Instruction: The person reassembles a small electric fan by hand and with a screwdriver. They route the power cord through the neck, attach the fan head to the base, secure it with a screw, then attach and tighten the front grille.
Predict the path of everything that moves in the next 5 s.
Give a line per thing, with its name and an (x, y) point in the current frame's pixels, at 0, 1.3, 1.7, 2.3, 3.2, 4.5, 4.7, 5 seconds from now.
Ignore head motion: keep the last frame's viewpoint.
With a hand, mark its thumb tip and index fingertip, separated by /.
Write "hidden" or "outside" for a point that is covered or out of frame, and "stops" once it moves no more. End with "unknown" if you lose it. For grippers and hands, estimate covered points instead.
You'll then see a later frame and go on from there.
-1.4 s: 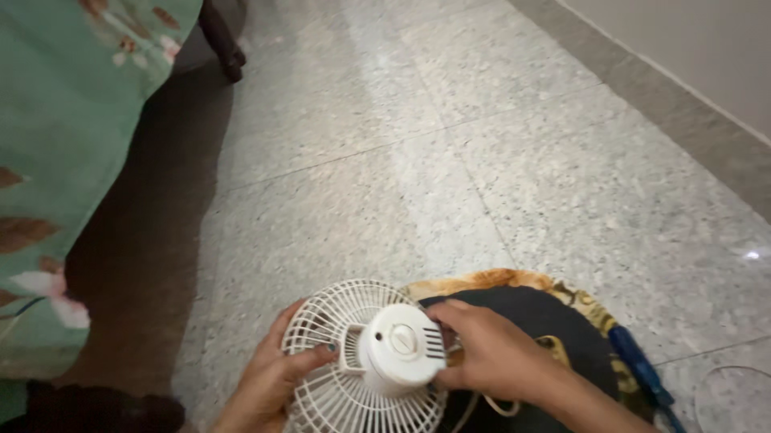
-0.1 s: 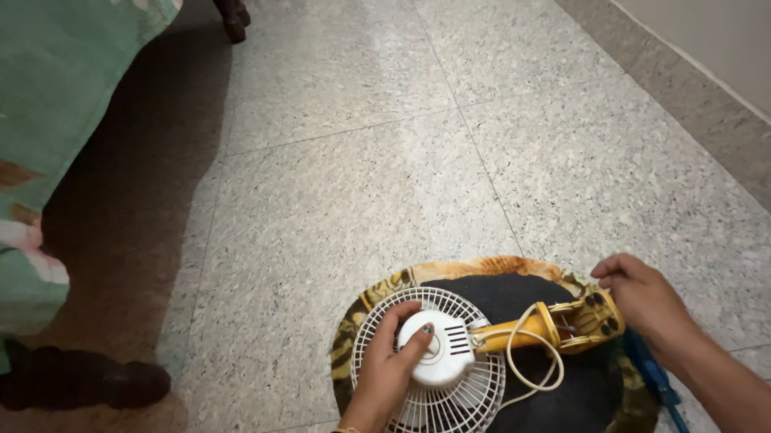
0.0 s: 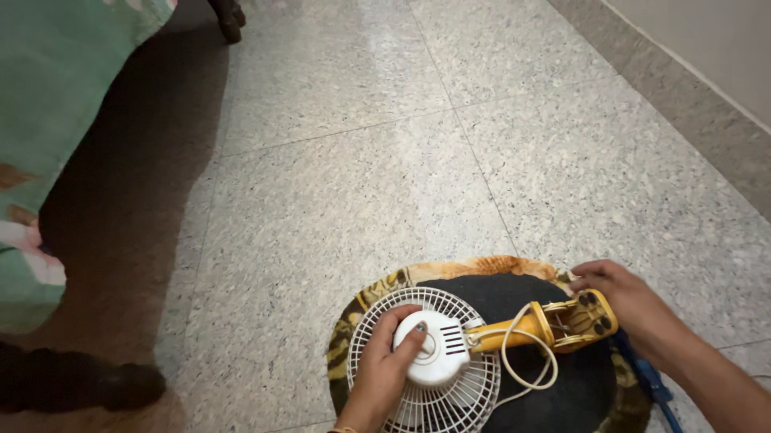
blue screwdriver with dark handle: (651, 381) (728, 279) (556, 220) (371, 268) (333, 300) (332, 255) (365, 305) (391, 288)
left hand: (420, 328)/(421, 312) (401, 321)/(414, 308) (407, 333)/(413, 314) (405, 341)/(412, 317) (388, 55)/(425, 145) (324, 159)/(390, 206) (423, 215)/(432, 282) (426, 174)/(397, 259)
right hand: (591, 282)/(578, 282) (753, 200)/(728, 206) (734, 43)/(649, 142) (478, 60)/(445, 171) (377, 207)/(361, 251) (425, 325)/(427, 312) (421, 331)/(420, 313) (422, 330)/(425, 319)

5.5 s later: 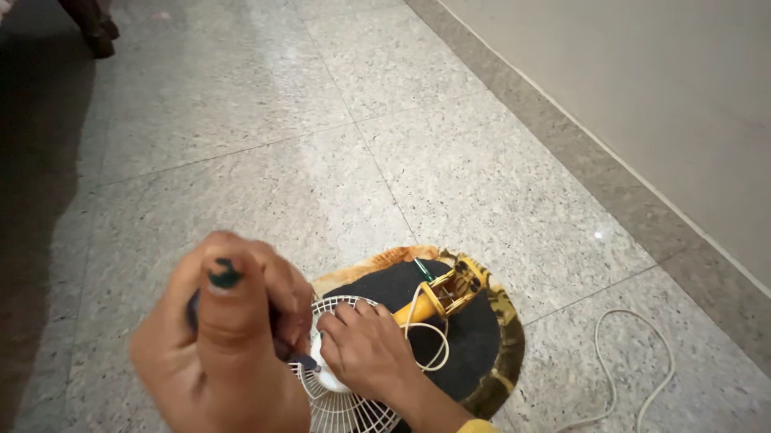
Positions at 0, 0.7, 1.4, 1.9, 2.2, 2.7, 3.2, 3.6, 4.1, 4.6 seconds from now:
small white electric fan with yellow clip base: (340, 358) (367, 329) (389, 341) (360, 328) (366, 327) (356, 328) (360, 329) (379, 350) (364, 321) (367, 318)
blue screwdriver with dark handle: (282, 349) (294, 266) (272, 185) (287, 268) (260, 174) (241, 275) (263, 266) (319, 189) (297, 239) (294, 215)
left hand: (232, 232)/(278, 302) (312, 151)/(403, 227) (292, 139)/(339, 197) (316, 165)/(331, 241) (302, 117)/(327, 192) (211, 131)/(292, 254) (244, 160)/(288, 269) (254, 118)/(341, 206) (379, 334)/(339, 260) (379, 345)/(355, 286)
right hand: (323, 341)/(326, 330) (360, 295)/(367, 287) (356, 307)/(361, 286) (357, 294)/(363, 280) (362, 293)/(364, 280) (358, 299)/(363, 292) (358, 299)/(366, 293) (351, 314)/(358, 277) (252, 72)/(247, 163) (271, 62)/(252, 125)

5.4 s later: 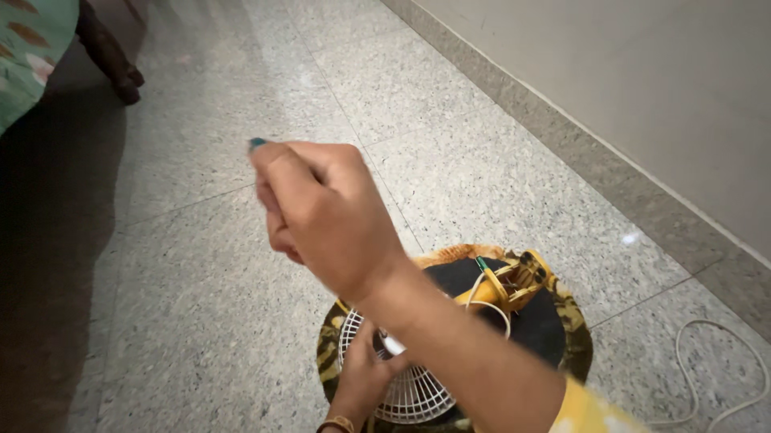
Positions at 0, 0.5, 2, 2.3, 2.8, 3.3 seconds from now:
small white electric fan with yellow clip base: (398, 343) (408, 339) (416, 327) (424, 319) (417, 328) (419, 330)
blue screwdriver with dark handle: (368, 272) (374, 306) (353, 264) (309, 157) (356, 259) (362, 261)
left hand: (425, 355)/(403, 306) (426, 357)/(405, 307) (423, 357)/(398, 299) (416, 337)/(409, 305) (425, 358)/(401, 301) (425, 361)/(400, 304)
right hand: (244, 159)/(278, 221) (289, 97)/(306, 175) (267, 132)/(325, 211) (323, 113)/(302, 165) (271, 127)/(311, 218) (288, 116)/(324, 211)

